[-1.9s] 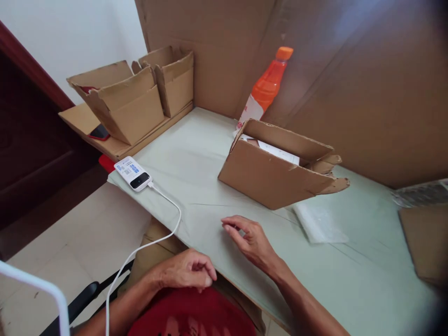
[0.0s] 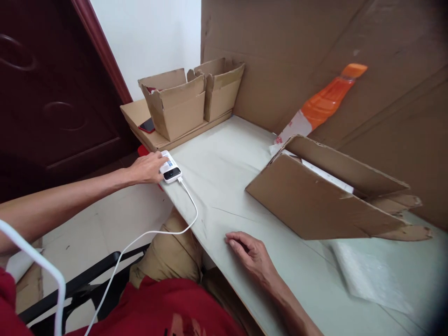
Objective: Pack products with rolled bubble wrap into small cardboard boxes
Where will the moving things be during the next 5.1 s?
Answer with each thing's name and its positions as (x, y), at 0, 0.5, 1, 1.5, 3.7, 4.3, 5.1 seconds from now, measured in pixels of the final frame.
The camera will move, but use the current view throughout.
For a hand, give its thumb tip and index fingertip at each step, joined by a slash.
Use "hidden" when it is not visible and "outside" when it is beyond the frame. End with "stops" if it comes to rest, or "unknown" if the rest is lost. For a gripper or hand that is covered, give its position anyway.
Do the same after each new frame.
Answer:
white power bank with cable: (169, 167) (170, 168) (171, 167) (175, 164) (175, 155) (175, 155) (172, 157)
left hand: (164, 173)/(167, 162) (180, 165)/(165, 153) (173, 176)/(168, 156) (175, 172)/(172, 152) (133, 276)/(146, 263) (169, 184)/(151, 166) (166, 167)/(152, 149)
right hand: (232, 239)/(225, 239) (234, 239)/(225, 238) (234, 239)/(225, 238) (234, 236)/(227, 235) (235, 239)/(227, 237) (206, 180)/(202, 169) (188, 159)/(187, 147)

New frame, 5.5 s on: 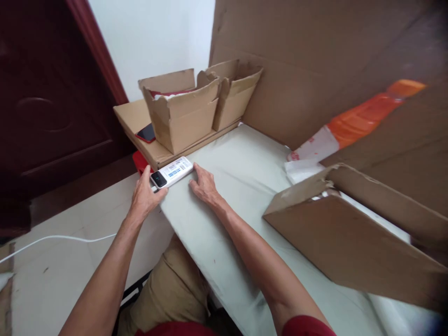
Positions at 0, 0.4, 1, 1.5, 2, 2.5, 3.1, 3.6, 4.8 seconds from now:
small cardboard box with white product carton: (354, 233) (354, 233) (331, 268) (304, 241) (334, 258) (346, 266) (376, 235) stops
bubble wrap strip: (399, 319) (399, 319) (399, 319) (397, 329) outside outside outside outside outside
left hand: (164, 187)/(146, 166) (244, 219)/(234, 187) (277, 274)/(250, 222) (277, 261)/(255, 222) outside/(314, 329) (279, 253)/(261, 217) outside outside outside/(301, 332)
right hand: (190, 180)/(190, 163) (307, 272)/(299, 248) outside outside outside (357, 310)/(352, 295) outside (373, 330)/(365, 321) outside

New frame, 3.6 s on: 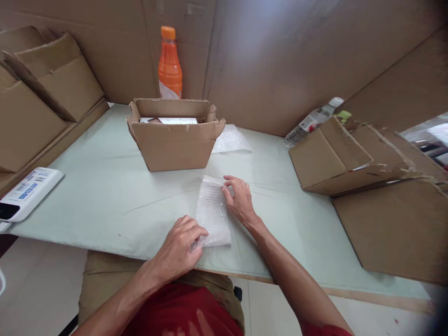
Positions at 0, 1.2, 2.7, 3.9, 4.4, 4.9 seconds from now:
small cardboard box with white product carton: (175, 136) (175, 136) (175, 136) (172, 177) (172, 179) (178, 181)
bubble wrap strip: (214, 213) (197, 220) (218, 213) (216, 159) (210, 170) (214, 170)
left hand: (194, 244)/(209, 238) (181, 238)/(188, 219) (169, 157)/(163, 128) (155, 207)/(175, 207) (155, 210)/(176, 208) (145, 210)/(135, 193)
right hand: (224, 188)/(221, 187) (214, 243)/(208, 234) (230, 219)/(226, 215) (225, 149)/(226, 156) (217, 165)/(212, 169) (228, 205)/(230, 191)

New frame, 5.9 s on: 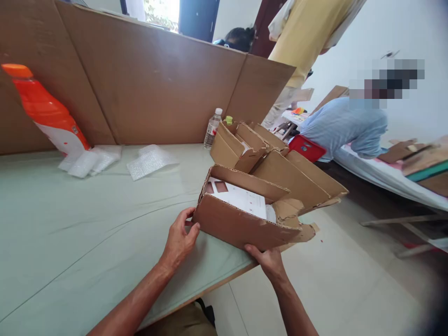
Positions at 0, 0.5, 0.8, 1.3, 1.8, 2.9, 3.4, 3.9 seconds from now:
small cardboard box with white product carton: (246, 213) (254, 209) (258, 210) (259, 233) (214, 248) (211, 251) (217, 252) (256, 223)
bubble wrap strip: (271, 215) hidden hidden hidden (190, 201) hidden (186, 204) hidden
left hand: (198, 223)/(197, 210) (211, 244)/(213, 222) (227, 257)/(227, 225) (226, 303)/(228, 266) (193, 304)/(181, 270) (228, 323)/(199, 257) (199, 326)/(158, 285) (236, 283)/(228, 236)
right hand: (247, 242)/(251, 233) (256, 239)/(258, 224) (246, 257)/(255, 239) (247, 272)/(248, 254) (253, 215)/(239, 211) (180, 194)/(183, 201) (238, 279)/(233, 268) (255, 265)/(251, 242)

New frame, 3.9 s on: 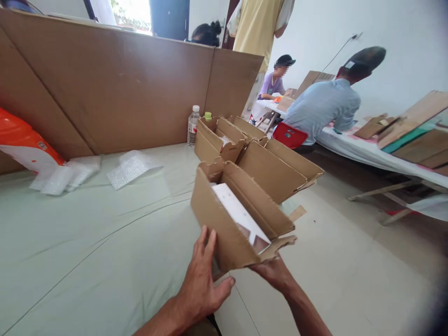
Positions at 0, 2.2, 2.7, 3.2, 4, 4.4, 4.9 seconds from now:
small cardboard box with snack packets: hidden hidden outside outside (47, 225) stops
bubble wrap strip: (133, 171) (133, 171) (133, 171) (133, 171) (133, 171) (129, 169) (130, 212)

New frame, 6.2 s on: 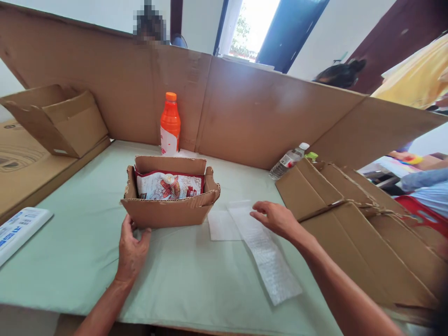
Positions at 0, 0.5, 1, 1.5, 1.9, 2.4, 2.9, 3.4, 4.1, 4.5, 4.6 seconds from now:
small cardboard box with snack packets: (169, 196) (170, 181) stops
bubble wrap strip: (227, 225) (227, 225) (227, 225) (227, 225) (233, 228) (200, 260) (198, 274) (198, 274) (188, 275) (197, 305) (205, 302)
bubble wrap strip: (265, 252) (255, 250) (255, 245) (242, 222) (236, 195) (236, 195) (231, 212) (229, 208) stops
left hand: (149, 226)/(135, 211) (146, 204)/(130, 192) (179, 257)/(184, 246) (201, 253)/(210, 246) (205, 240)/(208, 244) (192, 310)/(194, 316) (225, 257)/(228, 254) (225, 257)/(227, 255) (177, 260)/(183, 254) (188, 259)/(186, 239) (197, 255)/(196, 233)
right hand: (249, 213)/(249, 213) (209, 211)/(203, 200) (239, 197)/(235, 195) (254, 249)/(244, 230) (258, 226)/(251, 221) (238, 230)/(232, 225) (233, 212)/(227, 211) (245, 181)/(243, 169) (204, 284)/(193, 288) (222, 292)/(211, 300) (231, 291)/(219, 296)

